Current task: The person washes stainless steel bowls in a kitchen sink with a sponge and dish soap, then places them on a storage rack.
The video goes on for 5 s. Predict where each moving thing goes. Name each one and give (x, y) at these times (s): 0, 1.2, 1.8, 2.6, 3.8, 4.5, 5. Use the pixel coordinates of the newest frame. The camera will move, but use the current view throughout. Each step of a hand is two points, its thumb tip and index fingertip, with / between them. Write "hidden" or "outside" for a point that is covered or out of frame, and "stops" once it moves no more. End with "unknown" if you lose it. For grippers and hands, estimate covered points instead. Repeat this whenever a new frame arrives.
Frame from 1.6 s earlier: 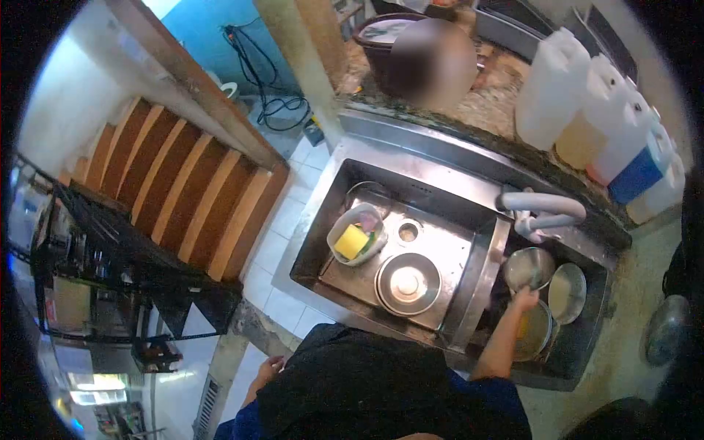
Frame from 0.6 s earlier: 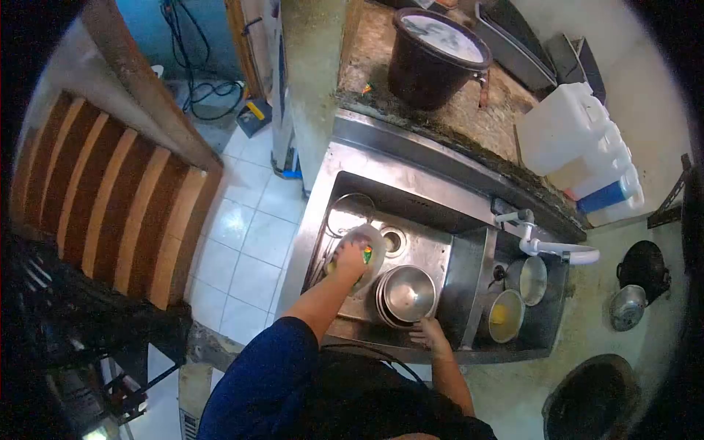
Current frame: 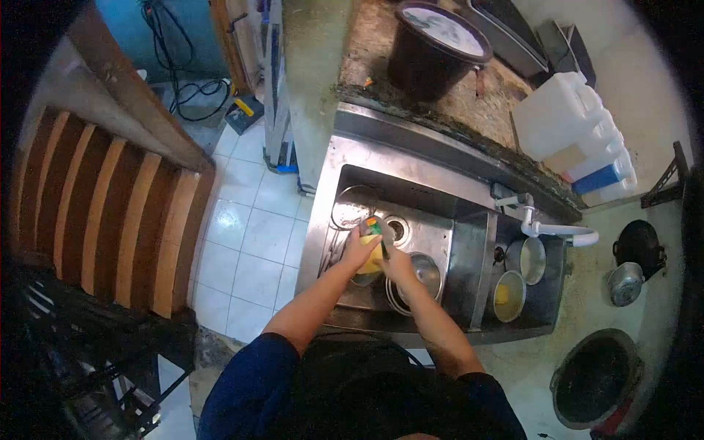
green dish soap pouch: (374, 229) (399, 232) (403, 246) (397, 255) (386, 260) (384, 262) (385, 266)
left hand: (377, 241)/(364, 228) (384, 249)/(373, 226) (379, 255)/(388, 267) (387, 275)/(390, 274) (382, 280)/(384, 292) (381, 281)/(381, 294) (379, 287)/(377, 298)
right hand: (380, 260)/(384, 250) (414, 231)/(414, 228) (418, 239)/(417, 235) (411, 239)/(408, 239) (380, 252)/(386, 256) (376, 253)/(383, 253) (376, 257)/(389, 257)

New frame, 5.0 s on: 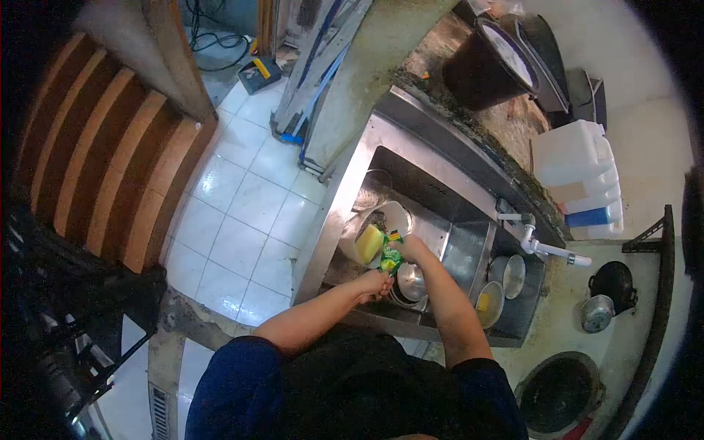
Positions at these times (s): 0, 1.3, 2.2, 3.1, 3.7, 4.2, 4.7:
translucent plastic tub: (376, 234) (376, 234) (376, 234) (387, 227) (458, 245) (465, 262) (465, 262)
green dish soap pouch: (392, 254) (411, 244) outside hidden hidden hidden hidden
left hand: (391, 272)/(389, 283) (390, 251)/(386, 265) (381, 301)/(372, 287) (365, 242)/(356, 221) (434, 238)/(435, 221) (425, 261)/(420, 240) (405, 289)/(397, 273)
right hand: (389, 243)/(399, 245) (423, 234)/(425, 235) outside (426, 282)/(435, 273) (506, 275)/(507, 271) (499, 272)/(499, 269) (424, 263)/(420, 251)

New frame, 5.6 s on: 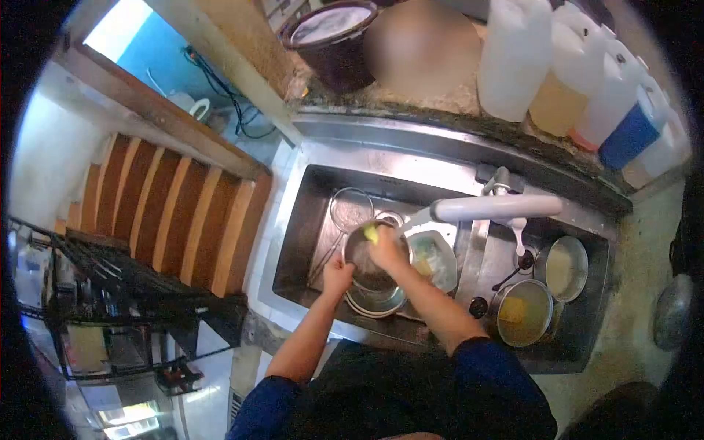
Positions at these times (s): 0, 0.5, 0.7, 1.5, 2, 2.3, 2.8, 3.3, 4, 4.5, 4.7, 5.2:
small deep steel bowl: (374, 256) (354, 241) (362, 249) (345, 266) (351, 240) (353, 249) (346, 253) (357, 243) (346, 243) (339, 232) (344, 237) (359, 252)
yellow sponge: (372, 234) (346, 264) (340, 246) hidden hidden (346, 239) (334, 241) (317, 244) (362, 209) (368, 244) (368, 214) (380, 228)
left hand: (350, 265)/(352, 260) (334, 255)/(336, 248) (328, 252)/(332, 247) (318, 249)/(326, 243) (322, 241)/(323, 239) (325, 247)/(327, 242) (319, 227)/(319, 221) (329, 236)/(333, 236) (321, 235)/(324, 237) (299, 227)/(316, 225) (310, 229)/(319, 230) (330, 242)/(335, 242)
right hand: (369, 244)/(375, 238) (352, 260)/(350, 253) (340, 249)/(338, 238) (345, 247)/(340, 245) (345, 243)/(347, 238) (344, 238)/(350, 231) (335, 265)/(334, 246) (330, 251)/(331, 241) (362, 218)/(367, 207) (361, 249)/(360, 237) (373, 224)/(372, 215) (376, 231)/(380, 226)

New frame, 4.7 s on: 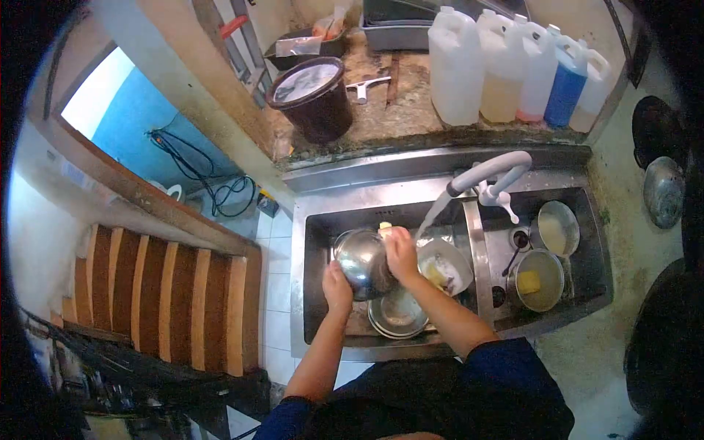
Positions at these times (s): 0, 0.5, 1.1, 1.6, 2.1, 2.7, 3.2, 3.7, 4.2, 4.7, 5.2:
small deep steel bowl: (365, 264) (384, 273) (386, 252) (370, 262) (374, 274) (409, 255) (369, 270) (344, 277) (338, 272) (362, 268) (357, 274)
translucent plastic tub: (444, 268) (444, 268) (444, 268) (444, 268) (444, 268) (444, 268) (443, 268) (442, 276) (450, 281) stops
yellow sponge: (386, 230) (395, 243) (390, 261) (385, 279) (420, 264) (444, 282) stops
gray steel wool scourer: hidden hidden hidden hidden hidden hidden hidden hidden (439, 265) (377, 247) (352, 274)
left hand: (335, 262)/(340, 264) (356, 271)/(358, 272) (353, 263)/(358, 270) (338, 264)/(350, 259) (344, 275)/(355, 269) (385, 269)/(385, 261) (352, 295)/(361, 269) (336, 308)/(329, 292) (333, 306)/(322, 285) (358, 295)/(356, 278) (350, 300)/(353, 285)
right hand: (389, 241)/(385, 235) (392, 249)/(394, 245) (397, 251)/(375, 253) (381, 286)/(381, 274) (413, 282)/(413, 272) (402, 297)/(391, 286) (447, 254)/(443, 251) (433, 265)/(433, 264) (443, 271)/(441, 263) (371, 248)/(372, 236) (345, 284)/(356, 261)

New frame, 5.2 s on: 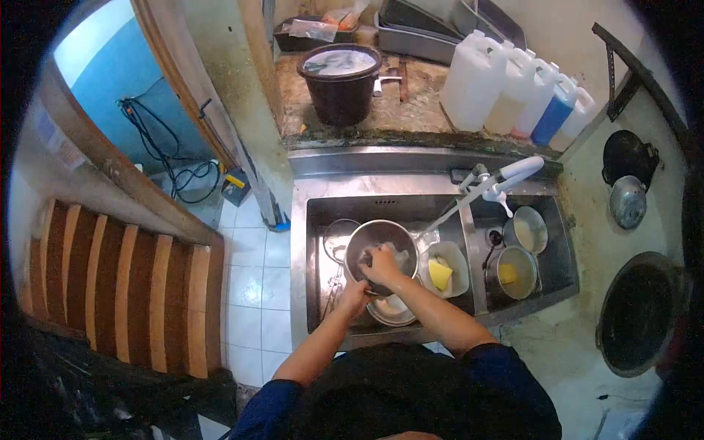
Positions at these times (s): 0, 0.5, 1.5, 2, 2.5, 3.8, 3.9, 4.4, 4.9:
small deep steel bowl: (381, 256) (365, 261) (363, 266) (391, 159) (413, 94) stops
wide steel bowl: (394, 301) (394, 301) (394, 301) (394, 301) (394, 301) (400, 294) (400, 290) (396, 235) (418, 255)
gray steel wool scourer: (367, 258) (345, 278) (373, 275) (450, 293) (487, 300) (469, 291) (470, 290) (422, 240) (402, 240)
left hand: (367, 285)/(367, 269) (350, 295)/(355, 282) (349, 284)/(339, 253) (374, 176)/(364, 150) (408, 100)/(403, 103) (383, 275)/(381, 272) (387, 278)/(385, 274) (376, 251)/(367, 228) (398, 269)/(389, 250)
right hand: (360, 268)/(371, 245) (356, 281)/(343, 267) (380, 284)/(373, 277) (455, 291)/(453, 283) (490, 300)/(486, 292) (474, 292)/(473, 282) (475, 289)/(474, 280) (422, 245)/(429, 228) (404, 241)/(402, 239)

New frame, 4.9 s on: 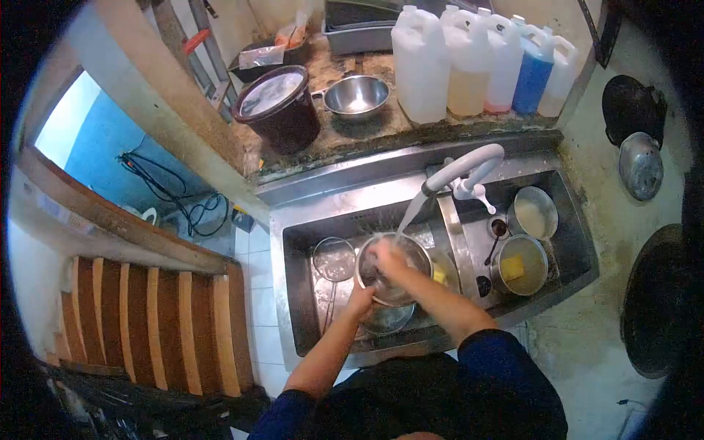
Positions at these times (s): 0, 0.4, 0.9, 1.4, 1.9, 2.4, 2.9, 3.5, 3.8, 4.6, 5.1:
wide steel bowl: (394, 269) (399, 279) (369, 253) (368, 262) (367, 271) (371, 255) (370, 253) (375, 260) (349, 210) (355, 90) (354, 90)
gray steel wool scourer: (372, 257) (375, 273) (374, 280) (384, 266) (384, 274) (384, 282) (384, 293) (384, 246) (443, 280) (458, 286) (423, 273)
left hand: (371, 288)/(362, 268) (375, 297)/(372, 280) (365, 276)/(347, 256) (366, 287)/(348, 267) (355, 293)/(340, 271) (353, 278)/(343, 262) (337, 249)/(349, 251) (352, 261)/(359, 264) (326, 207)/(326, 203) (374, 110)/(371, 95) (359, 306)/(354, 299)
right hand: (374, 259)/(373, 256) (387, 275)/(383, 275) (384, 277)/(386, 267) (386, 271)/(377, 269) (395, 269)/(388, 269) (404, 251)/(405, 237) (395, 301)/(383, 304) (390, 268)/(378, 260) (446, 274)/(446, 261) (466, 276)/(457, 272) (421, 284)/(426, 264)

